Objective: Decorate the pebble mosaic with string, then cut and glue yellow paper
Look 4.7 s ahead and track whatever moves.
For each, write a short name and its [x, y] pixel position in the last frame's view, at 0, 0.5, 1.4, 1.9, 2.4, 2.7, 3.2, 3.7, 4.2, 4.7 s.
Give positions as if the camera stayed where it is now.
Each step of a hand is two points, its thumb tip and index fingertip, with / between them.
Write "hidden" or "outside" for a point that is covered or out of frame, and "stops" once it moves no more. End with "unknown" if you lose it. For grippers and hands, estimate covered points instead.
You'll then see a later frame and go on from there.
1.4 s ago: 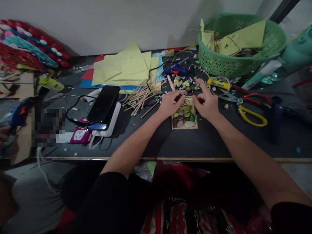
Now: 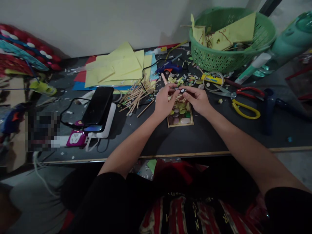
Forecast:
grey pebble: [182, 90] [183, 92] [182, 94] [182, 95] [183, 94] [186, 90] [179, 100] [176, 105] [179, 106] [177, 108]
left hand: [181, 91]/[179, 87] [181, 95]/[179, 87] [181, 96]/[180, 92] [181, 97]/[177, 97] [181, 96]/[179, 97] [167, 86]/[167, 86] [171, 93]/[174, 92] [172, 95]/[174, 95] [179, 102]/[180, 103] [175, 105]/[174, 104]
right hand: [184, 95]/[178, 90] [182, 96]/[177, 91] [183, 99]/[178, 94] [184, 99]/[177, 96] [182, 97]/[177, 94] [187, 90]/[180, 89] [178, 101]/[178, 96] [178, 107]/[175, 104] [181, 104]/[180, 105] [179, 105]/[179, 104]

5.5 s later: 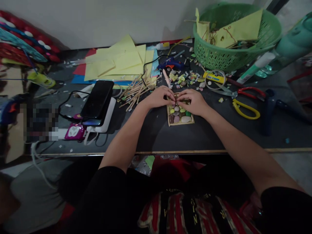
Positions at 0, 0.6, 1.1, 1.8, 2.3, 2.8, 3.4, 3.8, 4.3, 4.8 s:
stick-framed pebble mosaic: [180, 109] [180, 109] [180, 109] [179, 109] [180, 109] [181, 109] [180, 104] [182, 94] [176, 93] [178, 94]
grey pebble: [176, 107] [177, 108] [177, 109] [177, 109] [177, 109] [177, 109] [177, 107] [178, 99] [174, 98] [176, 98]
right hand: [178, 103]/[176, 103] [178, 102]/[179, 99] [177, 103]/[178, 101] [177, 103]/[177, 103] [178, 104]/[179, 103] [185, 97]/[188, 98] [182, 92]/[180, 95] [191, 81]/[183, 83] [190, 83]/[179, 90] [180, 96]/[181, 96]

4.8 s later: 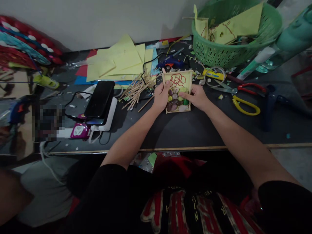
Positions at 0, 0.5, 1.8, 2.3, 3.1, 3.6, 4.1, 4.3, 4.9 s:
stick-framed pebble mosaic: [177, 92] [178, 94] [179, 103] [179, 103] [179, 103] [179, 103] [180, 106] stops
grey pebble: [175, 96] [175, 98] [176, 103] [176, 103] [176, 103] [176, 103] [177, 107] stops
thin white tape roll: [215, 76] [215, 76] [215, 76] [215, 76] [210, 65] [196, 79] [198, 79] [198, 80] [206, 82]
left hand: [169, 80]/[170, 90] [169, 80]/[170, 84] [166, 81]/[166, 84] [163, 89]/[164, 89] [170, 91]/[173, 87] [168, 92]/[173, 84] [174, 91]/[176, 91] [174, 91]/[176, 84] [166, 84]/[167, 77]
right hand: [179, 94]/[180, 94] [217, 68]/[198, 78] [216, 66]/[201, 76] [196, 84]/[196, 81] [208, 77]/[205, 75] [189, 87]/[188, 86] [193, 86]/[191, 83] [192, 86]/[190, 84] [201, 85]/[200, 79]

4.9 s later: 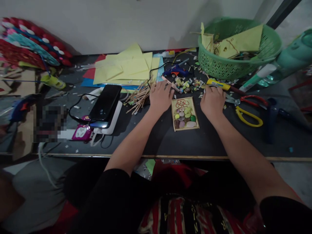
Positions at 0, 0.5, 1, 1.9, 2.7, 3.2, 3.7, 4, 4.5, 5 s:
small whitish pebble: hidden hidden hidden [190, 97] [186, 94] [189, 93] [187, 95] [187, 98] [186, 92] [186, 91]
left hand: [172, 92]/[173, 85] [164, 94]/[167, 89] [172, 86]/[171, 91] [191, 99]/[189, 94] [189, 99]/[184, 93] [186, 96]/[189, 88] [185, 99]/[186, 94] [186, 100]/[186, 96] [188, 96]/[188, 90] [186, 94]/[188, 89]
right hand: [205, 94]/[205, 88] [203, 94]/[201, 89] [203, 92]/[200, 88] [191, 97]/[188, 99] [188, 98]/[184, 94] [193, 93]/[186, 100] [189, 98]/[186, 100] [189, 99]/[188, 98] [199, 97]/[196, 98] [201, 92]/[197, 94]

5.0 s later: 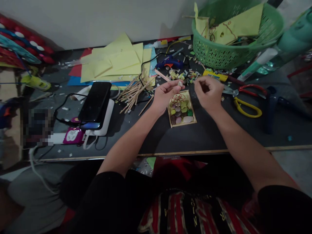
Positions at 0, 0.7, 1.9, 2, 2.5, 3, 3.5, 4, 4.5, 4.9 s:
small whitish pebble: [180, 84] [183, 88] [187, 91] [187, 91] [186, 90] [186, 89] [183, 86] [184, 86] [185, 88] [184, 89]
left hand: [181, 87]/[183, 82] [184, 91]/[183, 85] [188, 94]/[186, 90] [188, 94]/[186, 91] [187, 94]/[188, 90] [186, 92]/[187, 89] [183, 89]/[187, 83] [184, 89]/[186, 85] [186, 91]/[185, 87] [185, 92]/[187, 88]
right hand: [197, 84]/[193, 86] [187, 91]/[184, 89] [189, 94]/[189, 95] [188, 95]/[189, 95] [188, 90]/[189, 94] [189, 86]/[190, 92] [196, 82]/[194, 84] [200, 74]/[203, 83] [196, 80]/[197, 71] [184, 95]/[186, 88]

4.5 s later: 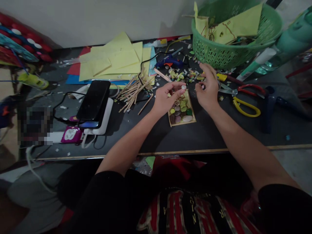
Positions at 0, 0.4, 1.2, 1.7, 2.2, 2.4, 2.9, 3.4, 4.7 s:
left hand: [185, 89]/[184, 86] [184, 91]/[186, 87] [184, 93]/[186, 93] [184, 93]/[186, 93] [184, 92]/[187, 90] [184, 93]/[187, 90] [184, 92]/[187, 89] [184, 92]/[187, 90] [183, 93]/[185, 91]
right hand: [195, 79]/[196, 71] [183, 94]/[185, 86] [183, 95]/[187, 93] [184, 95]/[187, 92] [185, 94]/[187, 89] [186, 92]/[187, 90] stops

